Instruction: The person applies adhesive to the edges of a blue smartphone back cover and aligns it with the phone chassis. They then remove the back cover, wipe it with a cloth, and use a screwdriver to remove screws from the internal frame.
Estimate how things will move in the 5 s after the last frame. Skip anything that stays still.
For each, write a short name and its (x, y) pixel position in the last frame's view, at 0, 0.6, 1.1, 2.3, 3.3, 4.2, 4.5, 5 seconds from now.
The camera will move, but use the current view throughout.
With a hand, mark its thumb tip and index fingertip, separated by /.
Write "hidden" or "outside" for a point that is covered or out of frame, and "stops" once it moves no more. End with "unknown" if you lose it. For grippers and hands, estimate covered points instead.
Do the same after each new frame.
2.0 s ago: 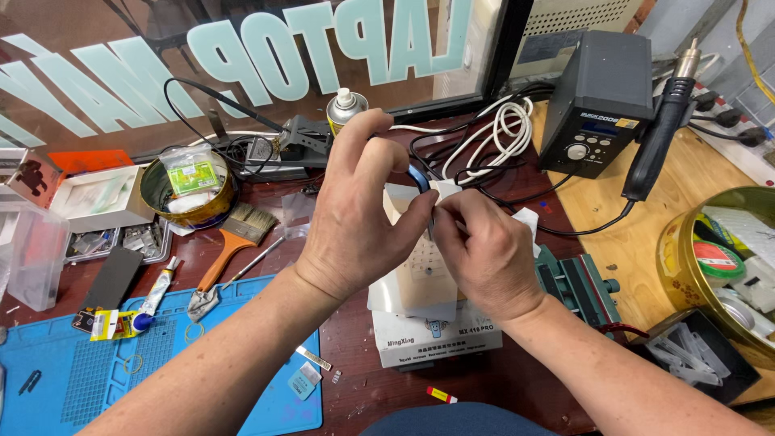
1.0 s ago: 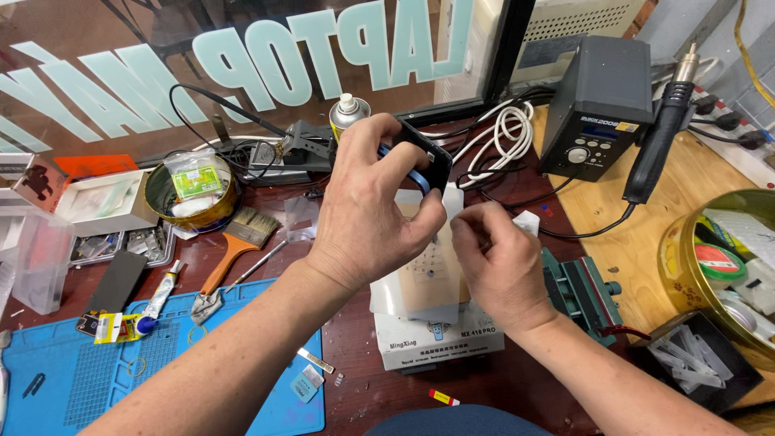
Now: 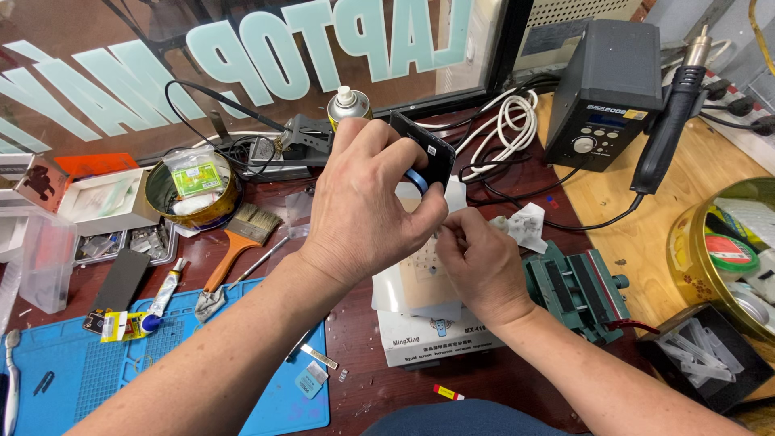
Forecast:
blue smartphone with loose black screen: (419, 170) (418, 171) (419, 170) (419, 170) (413, 173) (402, 201) (393, 217) (384, 212)
left hand: (430, 187)/(418, 173) (429, 190)/(417, 175) (429, 191)/(417, 175) (430, 188)/(418, 173) (423, 191)/(408, 175) (394, 190)/(371, 186) (352, 200)/(356, 211) (362, 219)/(340, 210)
right hand: (445, 233)/(450, 234) (442, 232)/(449, 236) (442, 235)/(448, 241) (442, 236)/(450, 243) (442, 238)/(444, 238) (459, 228)/(459, 223) (473, 221)/(468, 221) (457, 206)/(457, 208)

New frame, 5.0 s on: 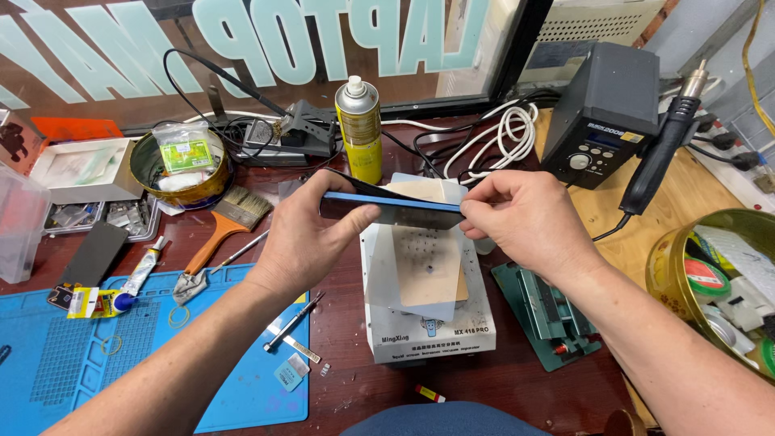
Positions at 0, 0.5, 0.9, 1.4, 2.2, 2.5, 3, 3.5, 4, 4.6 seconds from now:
left hand: (372, 212)/(348, 200) (425, 240)/(397, 213) (467, 230)/(422, 209) (465, 217)/(434, 202) (467, 215)/(439, 200) (466, 214)/(438, 203) (464, 216)/(439, 203) (463, 219)/(441, 203) (462, 215)/(441, 202) (455, 213)/(442, 198)
right hand: (467, 207)/(466, 210) (453, 212)/(453, 217) (469, 216)/(459, 207) (477, 198)/(470, 193) (478, 197)/(467, 188) (479, 200)/(467, 191) (474, 206)/(464, 200) (474, 197)/(465, 190) (471, 196)/(461, 189) (468, 202)/(459, 196)

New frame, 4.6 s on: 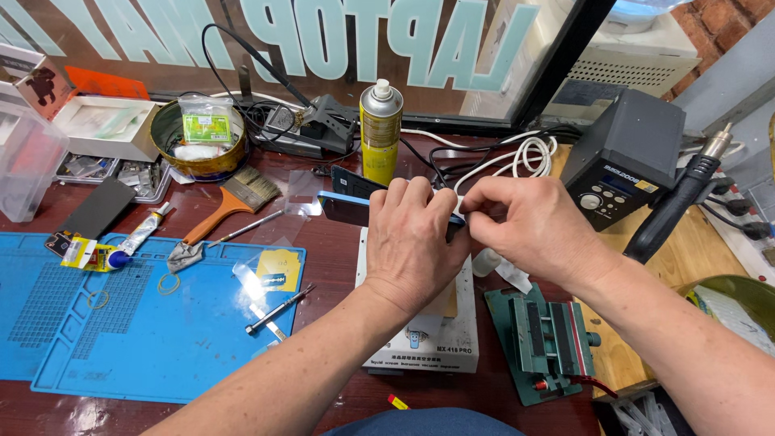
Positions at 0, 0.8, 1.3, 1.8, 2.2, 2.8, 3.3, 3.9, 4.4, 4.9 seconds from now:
left hand: (460, 229)/(451, 211) (465, 231)/(446, 213) (469, 232)/(445, 214) (470, 231)/(444, 214) (479, 227)/(444, 213) (477, 227)/(445, 214) (476, 227)/(449, 212) (480, 228)/(448, 213) (473, 232)/(449, 215) (468, 233)/(447, 216)
right hand: (475, 219)/(467, 213) (476, 202)/(466, 206) (456, 210)/(451, 215) (455, 209)/(451, 215) (456, 208)/(450, 214) (459, 209)/(450, 213) (459, 208)/(447, 212) (460, 208)/(451, 215) (460, 208)/(447, 215) (461, 215)/(448, 219)

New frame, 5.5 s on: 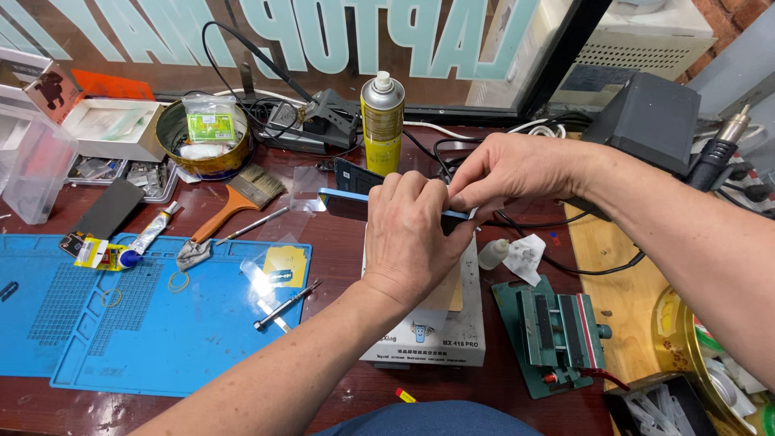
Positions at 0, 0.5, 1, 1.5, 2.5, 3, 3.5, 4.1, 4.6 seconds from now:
left hand: (470, 224)/(443, 208) (470, 224)/(444, 208) (474, 225)/(444, 210) (467, 228)/(445, 209) (464, 239)/(441, 220) (468, 225)/(445, 205) stops
right hand: (459, 203)/(447, 206) (459, 205)/(448, 212) (460, 205)/(449, 212) (460, 206)/(448, 211) (499, 200)/(485, 181) (489, 215)/(486, 202) (484, 214)/(480, 207) (484, 215)/(478, 209) (485, 228)/(473, 175)

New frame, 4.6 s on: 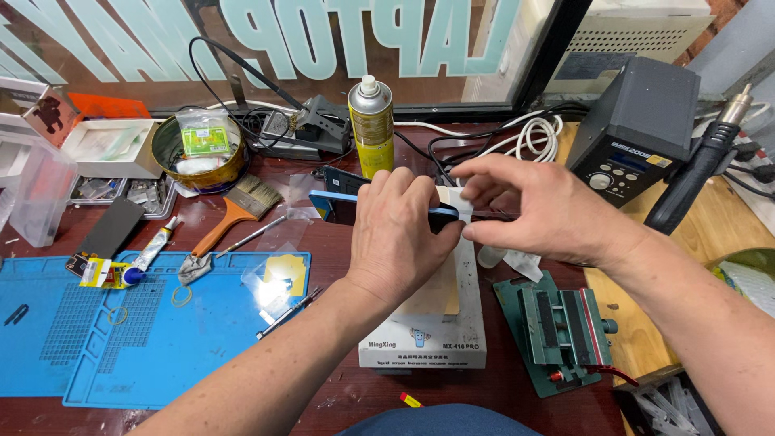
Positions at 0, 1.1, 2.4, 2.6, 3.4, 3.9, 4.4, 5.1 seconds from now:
small translucent squeeze bottle: (490, 254) (587, 180) (583, 152) (598, 177) (496, 230) hidden hidden hidden
left hand: (456, 229)/(431, 208) (458, 208)/(434, 186) (455, 224)/(429, 201) (454, 225)/(430, 202) (460, 226)/(433, 208) (460, 226)/(438, 212) (461, 227)/(441, 215) (458, 222)/(442, 208)
right hand: (472, 231)/(457, 178) (565, 193)/(574, 159) (597, 122)/(569, 131) (599, 170)/(581, 160) (554, 196)/(538, 177) (479, 221)/(471, 210) (479, 221)/(478, 218) (479, 214)/(478, 209)

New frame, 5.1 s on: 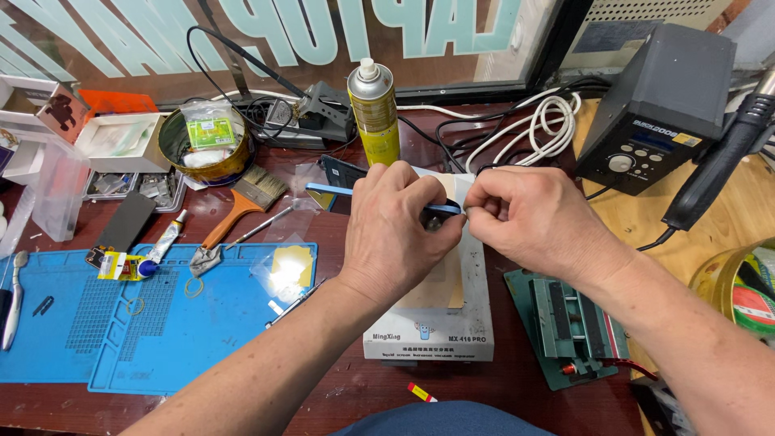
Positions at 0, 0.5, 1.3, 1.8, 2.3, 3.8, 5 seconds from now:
blue smartphone with loose black screen: (381, 200) (382, 197) (386, 190) (384, 190) (384, 188) (376, 197) (371, 258)
left hand: (455, 222)/(436, 208) (447, 228)/(438, 204) (440, 224)/(444, 221) (438, 230)/(444, 220) (435, 226)/(445, 219) (431, 218)/(438, 213) (334, 158)/(428, 244)
right hand: (477, 213)/(476, 208) (472, 207)/(480, 204) (476, 222)/(484, 214) (478, 221)/(484, 216) (477, 223)/(484, 218) (491, 219)/(490, 212) (454, 173)/(434, 194)

